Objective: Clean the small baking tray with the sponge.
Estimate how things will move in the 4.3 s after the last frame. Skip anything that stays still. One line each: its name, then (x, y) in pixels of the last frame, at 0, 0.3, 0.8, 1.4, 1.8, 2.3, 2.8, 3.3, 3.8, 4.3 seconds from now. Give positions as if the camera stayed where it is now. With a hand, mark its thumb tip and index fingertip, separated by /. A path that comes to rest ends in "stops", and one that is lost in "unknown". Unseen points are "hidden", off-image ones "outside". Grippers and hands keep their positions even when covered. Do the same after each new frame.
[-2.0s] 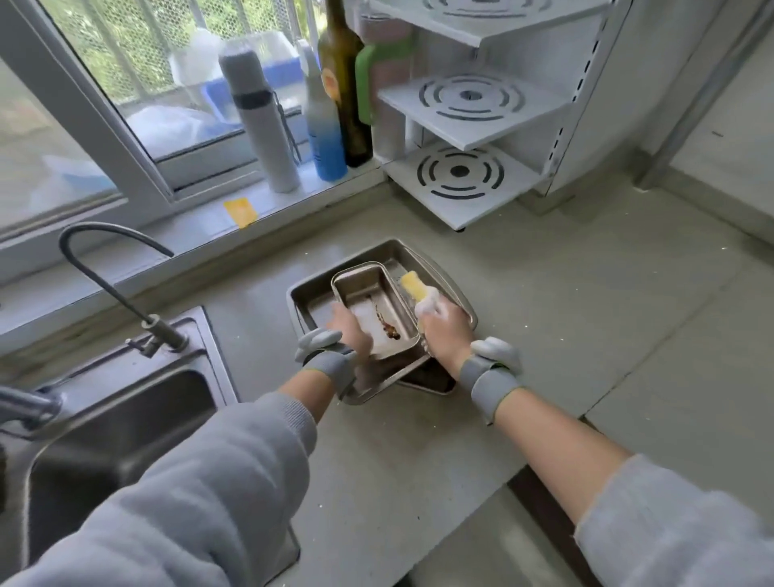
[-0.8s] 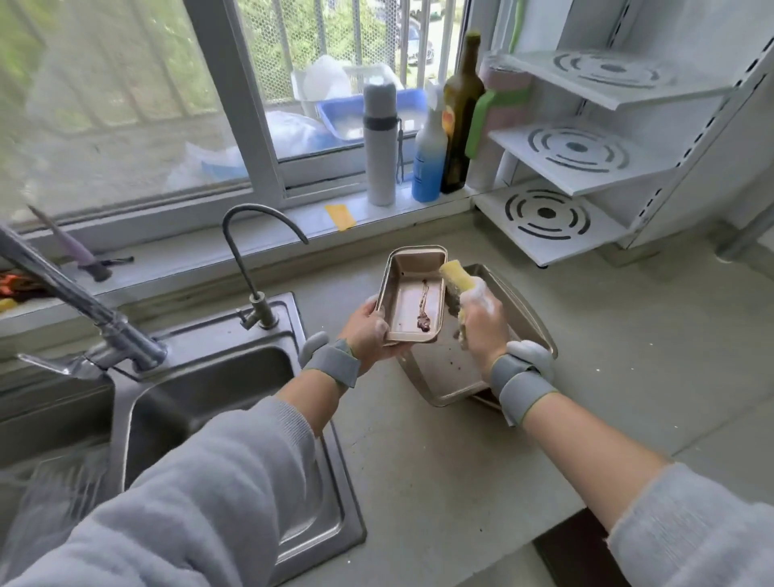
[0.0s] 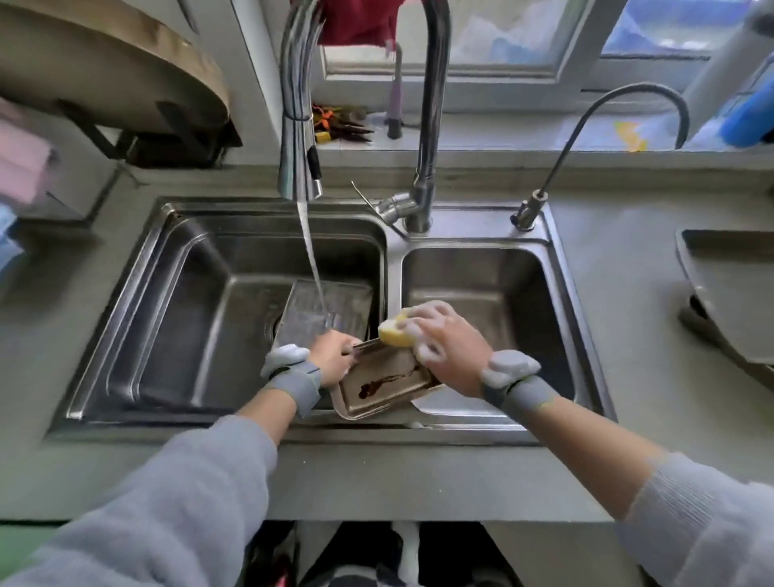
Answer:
small metal loaf tray: (385, 379) (380, 378) (395, 390) (399, 394) (401, 387) (408, 380) (400, 370) (395, 372) (394, 372) (404, 365)
yellow sponge: (399, 330) (398, 368) (402, 387) (425, 391) (396, 382) (403, 396) (401, 365) (402, 356) (391, 345) (426, 372)
left hand: (356, 357)/(364, 365) (350, 362)/(350, 365) (346, 363)/(342, 361) (349, 373)/(356, 360) (345, 378)/(360, 364) (354, 375)/(365, 378) (363, 373)/(351, 390) (365, 365)/(362, 352) (362, 368)/(361, 354) (378, 343)/(391, 327)
right hand: (418, 338)/(400, 332) (417, 385)/(395, 379) (416, 389)/(396, 380) (439, 400)/(426, 395) (401, 405)/(402, 384) (405, 395)/(395, 393) (403, 393)/(395, 378) (396, 364)/(396, 359) (410, 361)/(384, 341) (423, 394)/(410, 364)

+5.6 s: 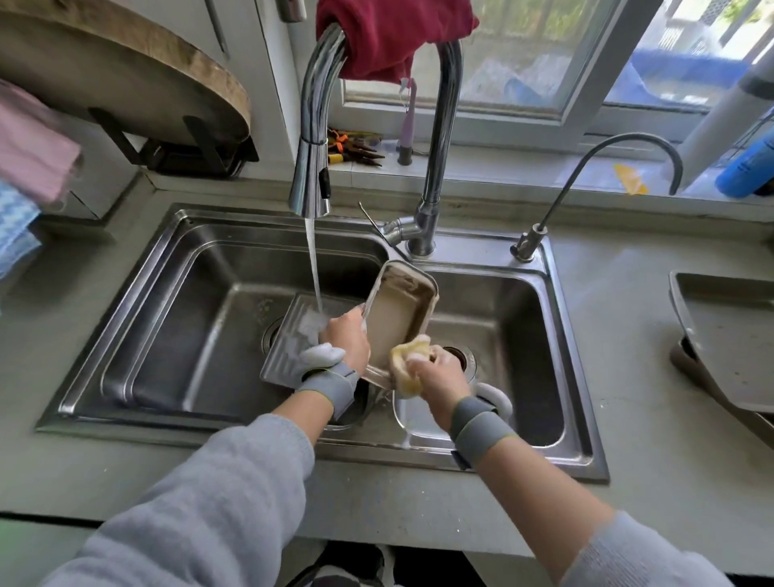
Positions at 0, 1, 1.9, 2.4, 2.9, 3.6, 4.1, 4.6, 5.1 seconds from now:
small metal loaf tray: (395, 321) (390, 368) (398, 341) (389, 310) (395, 297) (403, 309) (398, 320) (368, 294) (405, 280)
yellow sponge: (410, 366) (439, 326) (426, 324) (430, 283) (422, 328) (387, 373) (380, 374) (405, 377) (408, 334)
left hand: (356, 322)/(360, 317) (364, 352)/(368, 354) (371, 301)/(380, 292) (354, 315)/(356, 292) (361, 316)/(359, 294) (379, 305)/(368, 304) (361, 325)/(368, 311) (330, 306)/(329, 284) (361, 308)/(363, 288)
right hand: (408, 367)/(405, 359) (431, 330)/(443, 327) (419, 315)/(441, 327) (436, 276)/(439, 286) (419, 317)/(424, 330) (396, 403)/(385, 363) (391, 393)/(373, 368) (409, 374)/(408, 378) (408, 328)/(407, 329)

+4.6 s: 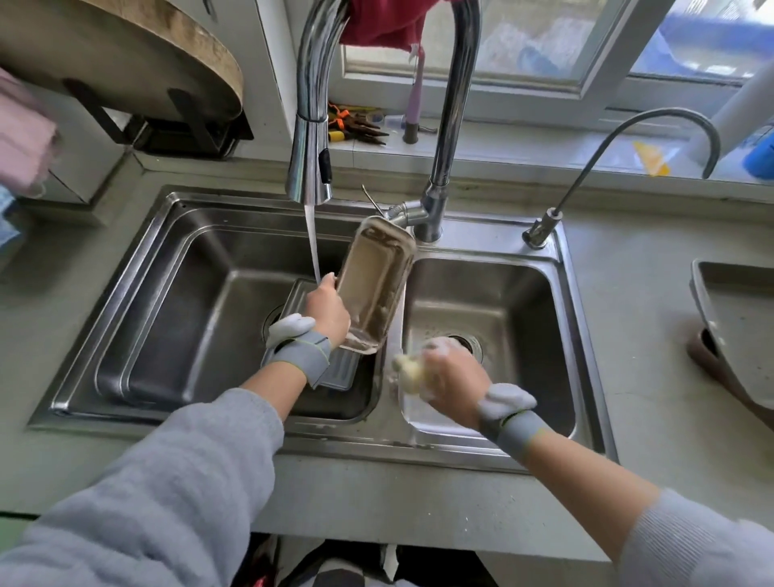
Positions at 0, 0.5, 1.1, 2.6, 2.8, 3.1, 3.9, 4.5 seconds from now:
small metal loaf tray: (373, 284) (411, 270) (394, 328) (392, 323) (398, 331) (431, 294) (412, 302) (380, 313)
yellow sponge: (411, 373) (414, 327) (432, 339) (447, 339) (450, 326) (477, 308) (424, 242) (398, 328)
left hand: (332, 298)/(331, 274) (365, 301)/(367, 279) (356, 322)/(387, 301) (365, 302)/(381, 305) (377, 300)/(388, 299) (413, 273)/(402, 297) (401, 260)/(409, 289) (356, 275)/(381, 292)
right hand: (416, 371)/(415, 373) (415, 321)/(414, 322) (428, 339)/(431, 331) (438, 327)/(445, 315) (455, 316)/(444, 312) (477, 306)/(473, 293) (412, 263)/(406, 232) (414, 355)/(392, 351)

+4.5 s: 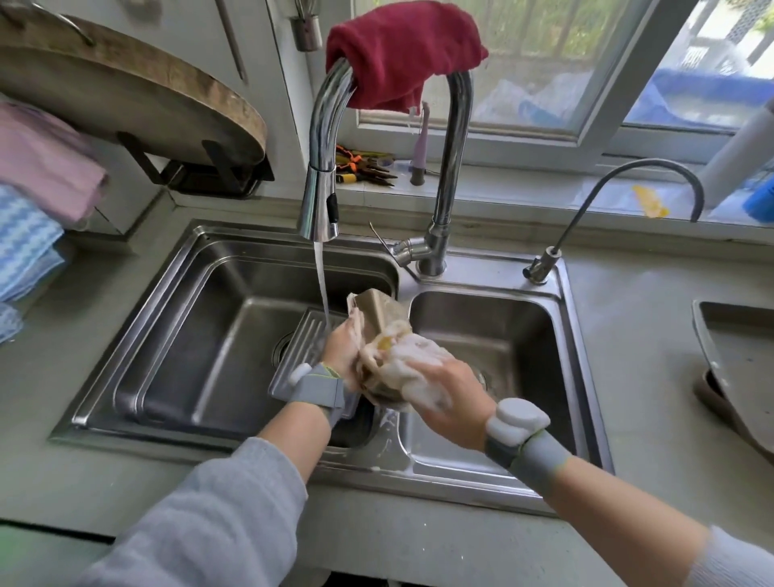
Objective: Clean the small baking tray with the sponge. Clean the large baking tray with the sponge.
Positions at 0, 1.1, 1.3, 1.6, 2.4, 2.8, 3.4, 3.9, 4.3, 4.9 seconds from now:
small metal loaf tray: (381, 343) (399, 341) (360, 345) (322, 384) (313, 353) stops
yellow sponge: (393, 357) (436, 322) (415, 361) (396, 328) (406, 317) (570, 315) outside outside (597, 333) (431, 388)
large square baking tray: (740, 367) (740, 367) (740, 367) (740, 367) (740, 367) (740, 367) (740, 367) outside (632, 386) (420, 409)
left hand: (359, 305)/(382, 323) (367, 300)/(397, 312) (334, 302)/(348, 320) (318, 356)/(319, 359) (366, 353)/(366, 345) (490, 319)/(491, 315) (719, 395)/(688, 389) (730, 382)/(712, 387) (521, 374)/(513, 380) (353, 400)/(349, 399)
right hand: (407, 384)/(387, 379) (428, 314)/(415, 322) (414, 344)/(412, 357) (410, 314)/(393, 317) (419, 310)/(405, 313) (589, 307)/(576, 323) outside outside (614, 349)/(596, 340) (448, 391)/(438, 384)

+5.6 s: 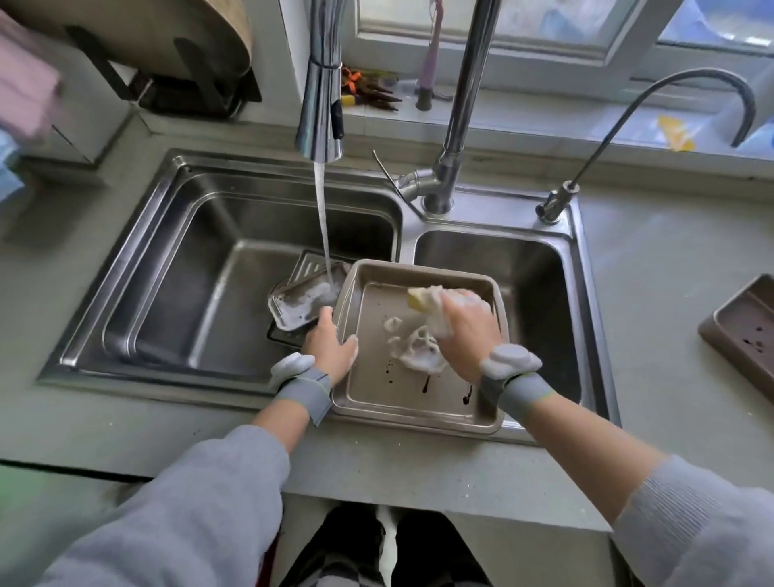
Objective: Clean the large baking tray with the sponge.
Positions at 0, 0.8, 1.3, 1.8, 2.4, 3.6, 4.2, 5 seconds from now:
yellow sponge: (427, 305) (420, 376) (404, 318) (382, 338) (371, 313) (443, 350) (473, 365) (448, 310)
left hand: (353, 335)/(333, 314) (349, 345)/(330, 325) (350, 346)/(331, 326) (347, 345)/(334, 330) (349, 339)/(334, 338) (350, 349)/(325, 336) (351, 351)/(318, 328) (350, 356)/(316, 316)
right hand: (435, 309)/(423, 309) (433, 396)/(417, 394) (407, 331)/(402, 324) (384, 381)/(363, 337) (372, 331)/(366, 323) (435, 368)/(429, 356) (482, 369)/(473, 361) (461, 338)/(437, 309)

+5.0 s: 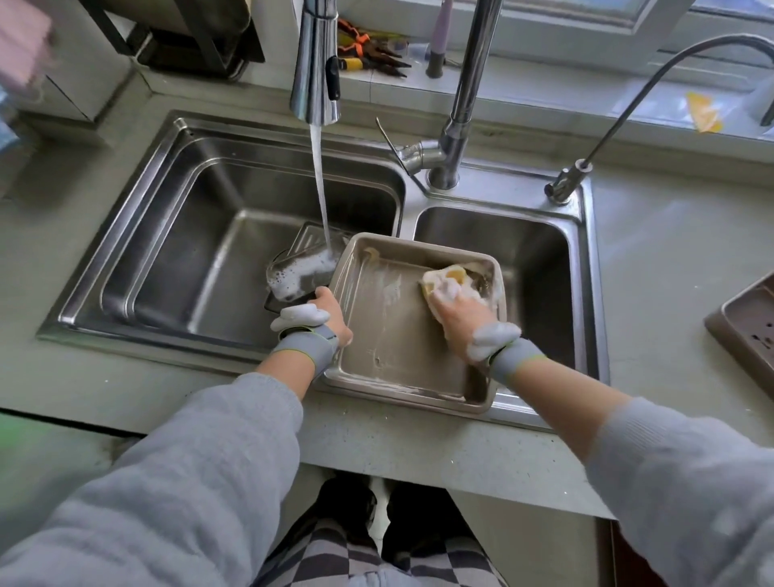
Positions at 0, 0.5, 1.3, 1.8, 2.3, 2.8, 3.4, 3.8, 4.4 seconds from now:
yellow sponge: (445, 288) (466, 354) (389, 240) (433, 251) (492, 373) (546, 231) (564, 142) (572, 162) (509, 109)
large square baking tray: (414, 322) (412, 322) (413, 328) (419, 327) (421, 324) (463, 253) (463, 238) (432, 196) (439, 240)
left hand: (344, 329)/(312, 287) (343, 324)/(309, 287) (354, 284)/(338, 271) (357, 283)/(345, 275) (359, 287)/(338, 274) (390, 251)/(330, 186) (458, 132)/(440, 152) (354, 144)/(340, 164) (433, 116)/(425, 127)
right hand: (456, 317)/(434, 286) (491, 351)/(484, 356) (384, 240)/(382, 239) (431, 253)/(435, 241) (479, 368)/(478, 360) (555, 229)/(548, 212) (569, 153)/(572, 99) (582, 146)/(588, 115) (512, 114)/(515, 39)

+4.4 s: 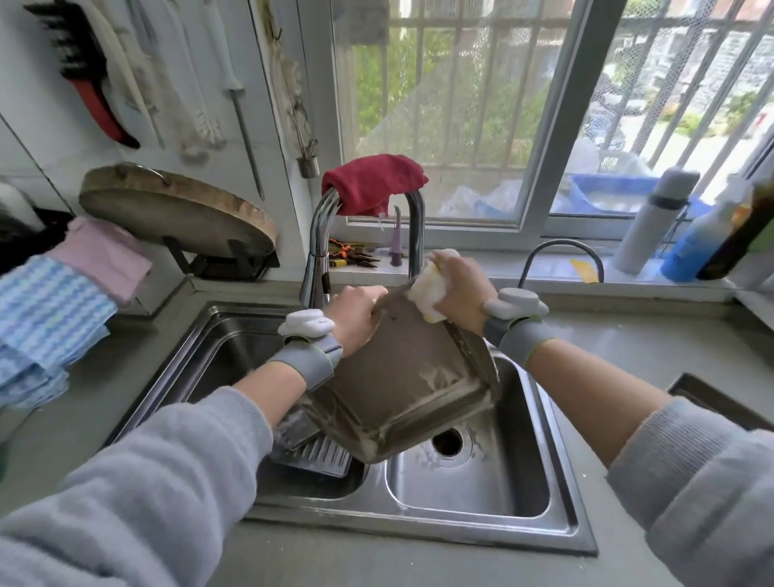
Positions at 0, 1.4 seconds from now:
yellow sponge: (427, 293) (430, 380)
large square baking tray: (399, 373) (406, 434)
left hand: (384, 300)/(382, 305) (334, 394)/(338, 391)
right hand: (428, 296)/(423, 260) (420, 394)/(420, 361)

